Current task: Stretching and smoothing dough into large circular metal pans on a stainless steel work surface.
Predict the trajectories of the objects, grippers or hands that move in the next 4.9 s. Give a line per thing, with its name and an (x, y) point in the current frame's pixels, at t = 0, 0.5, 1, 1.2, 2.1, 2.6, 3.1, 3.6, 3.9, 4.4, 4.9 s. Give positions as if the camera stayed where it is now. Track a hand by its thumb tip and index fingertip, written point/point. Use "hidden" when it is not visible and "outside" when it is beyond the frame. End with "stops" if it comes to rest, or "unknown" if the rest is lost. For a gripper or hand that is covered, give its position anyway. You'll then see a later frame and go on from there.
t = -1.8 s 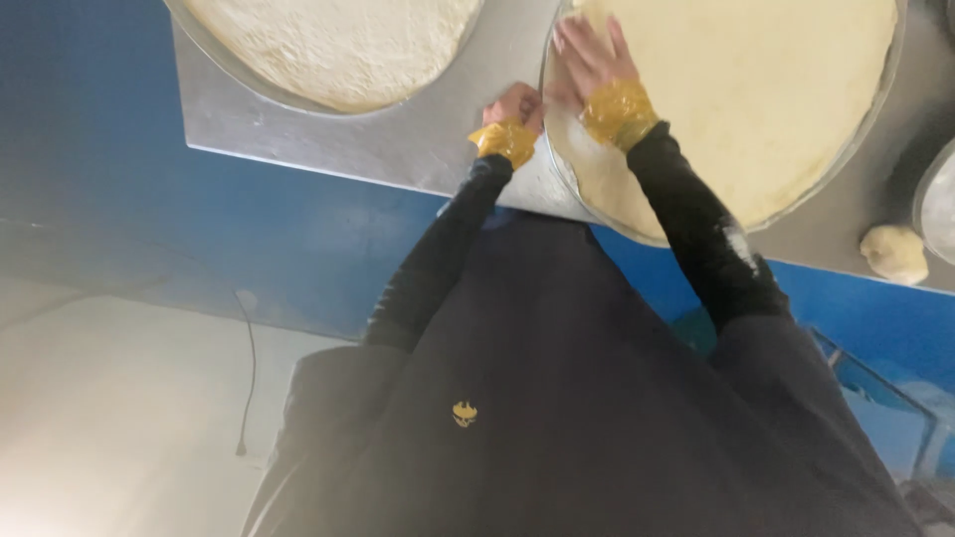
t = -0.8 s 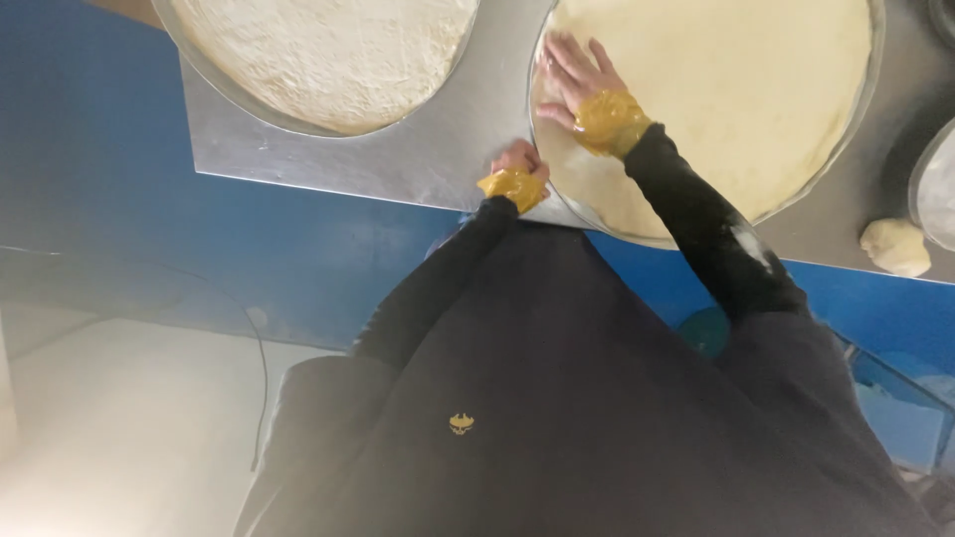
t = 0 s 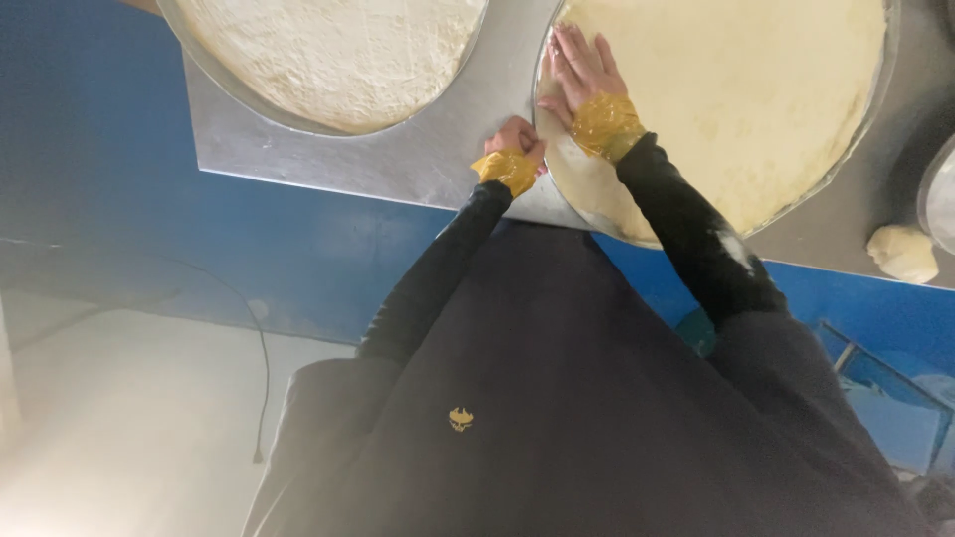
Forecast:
large round metal pan lined with smooth dough: (715, 84) (709, 85) (703, 77) (703, 86) (702, 83) (702, 83) (696, 87) (691, 94) (688, 89) (690, 86) (695, 80)
left hand: (542, 146)/(535, 144) (540, 144)/(532, 142) (530, 136)/(521, 134) (534, 135)/(523, 136) (531, 133)/(521, 132) (529, 130)/(521, 128) (531, 131)/(521, 133) (526, 152)/(517, 147) (520, 150)/(514, 144) (525, 150)/(516, 146) (535, 162)/(524, 161)
right hand: (537, 111)/(555, 45) (537, 64)/outside (532, 159)/(531, 91) (530, 136)/(533, 68) unknown

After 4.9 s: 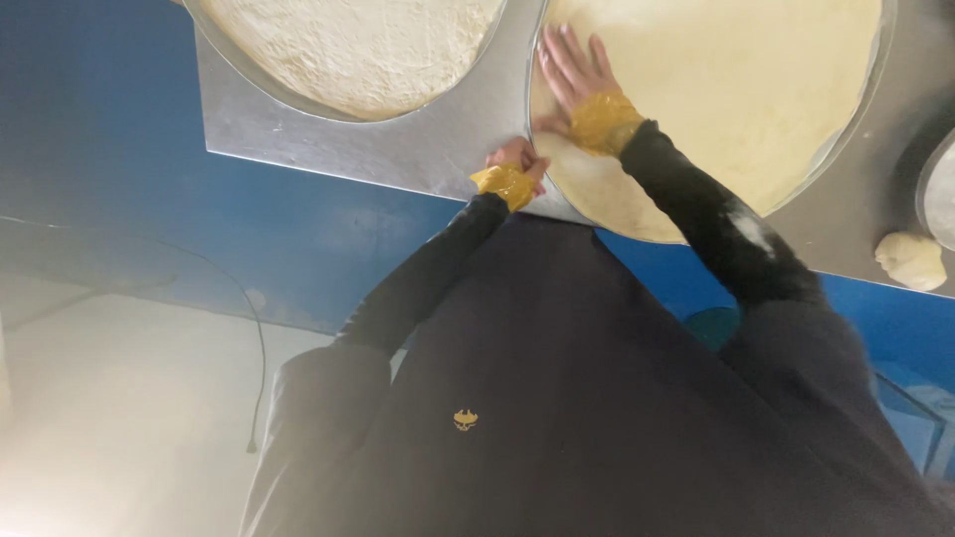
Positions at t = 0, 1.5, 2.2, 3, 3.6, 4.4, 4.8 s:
large round metal pan lined with smooth dough: (710, 79) (688, 85) (687, 87) (681, 83) (685, 76) (685, 79) (686, 84)
left hand: (545, 159)/(534, 158) (526, 148)/(517, 141) (526, 150)/(517, 146) (528, 154)/(518, 152) (526, 147)/(517, 144) (516, 134)/(509, 133) (520, 136)/(513, 135)
right hand: (531, 132)/(543, 51) (530, 177)/(523, 105) (515, 119)/(526, 45) (518, 100)/(531, 26) (519, 132)/(516, 57) (515, 105)/(524, 38) (512, 70)/outside

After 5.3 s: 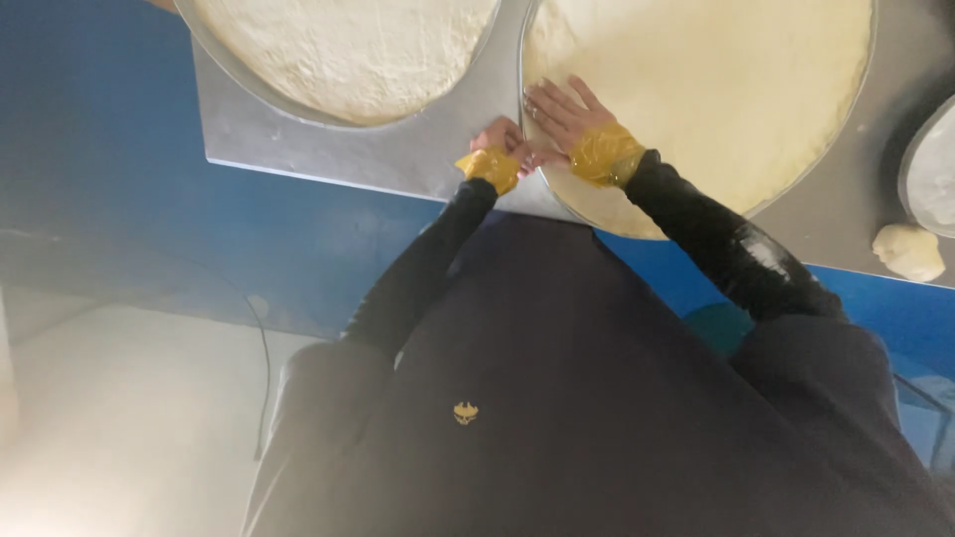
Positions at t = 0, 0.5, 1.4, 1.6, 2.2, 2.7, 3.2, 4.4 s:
right hand: (537, 170)/(531, 101) (519, 113)/(534, 36) (529, 140)/(530, 73) (527, 121)/(532, 52) (530, 145)/(536, 72) (530, 135)/(541, 68) (527, 111)/(545, 39) (520, 141)/(535, 72)

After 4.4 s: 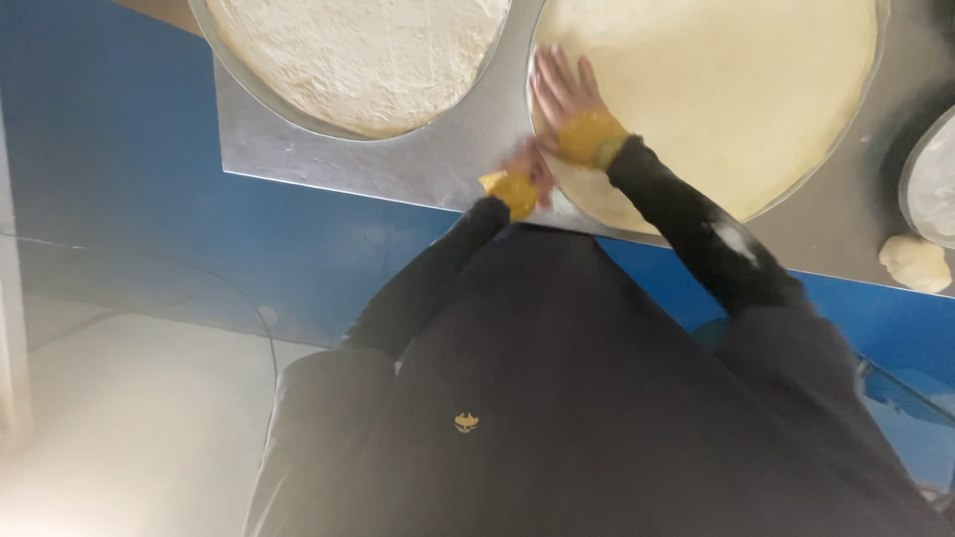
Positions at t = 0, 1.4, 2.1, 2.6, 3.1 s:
large round metal pan lined with smooth dough: (707, 78) (689, 65) (689, 72) (685, 75) (695, 73)
left hand: (540, 161)/(534, 160) (523, 153)/(517, 151) (522, 148)/(513, 146) (524, 148)/(515, 146) (570, 150)/(529, 104)
right hand: (525, 147)/(538, 78) (545, 185)/(523, 118) (500, 118)/(518, 34) (522, 45)/outside (791, 37)/outside

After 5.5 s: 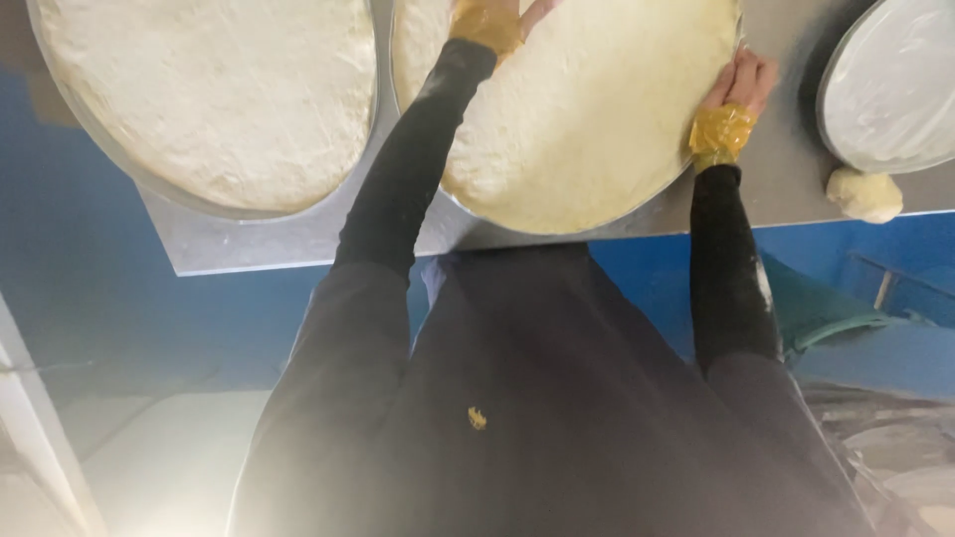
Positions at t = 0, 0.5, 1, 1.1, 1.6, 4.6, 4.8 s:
right hand: (730, 60)/(736, 48) (726, 69)/(732, 54) (721, 66)/(725, 52) (722, 62)/(723, 50) stops

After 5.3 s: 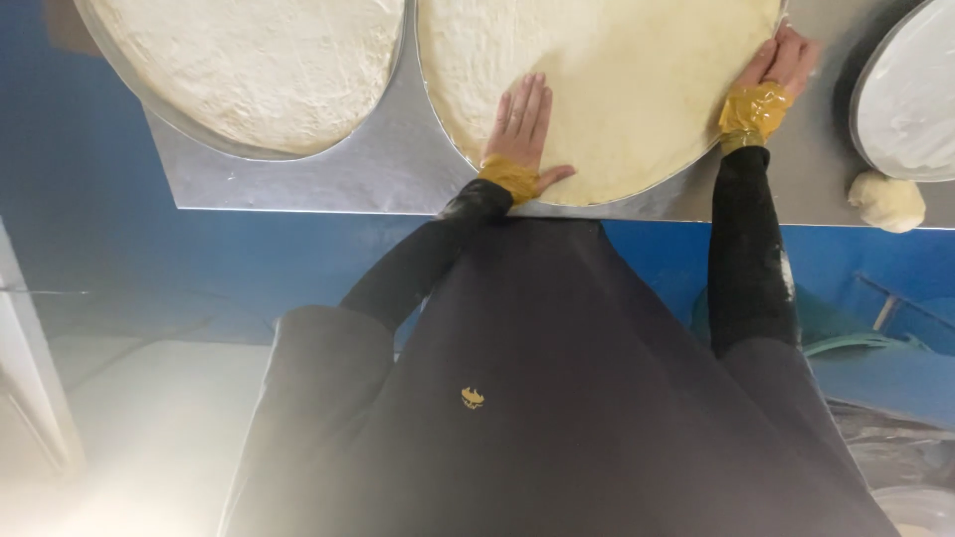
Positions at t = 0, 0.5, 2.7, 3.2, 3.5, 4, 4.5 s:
large round metal pan lined with smooth dough: (598, 43) (598, 45) (608, 32) (607, 31) (607, 29) (611, 26) (599, 31)
left hand: (579, 172)/(543, 89) (605, 178)/(590, 87) (583, 9)/outside outside outside (638, 38)/outside (617, 144)/(615, 46)

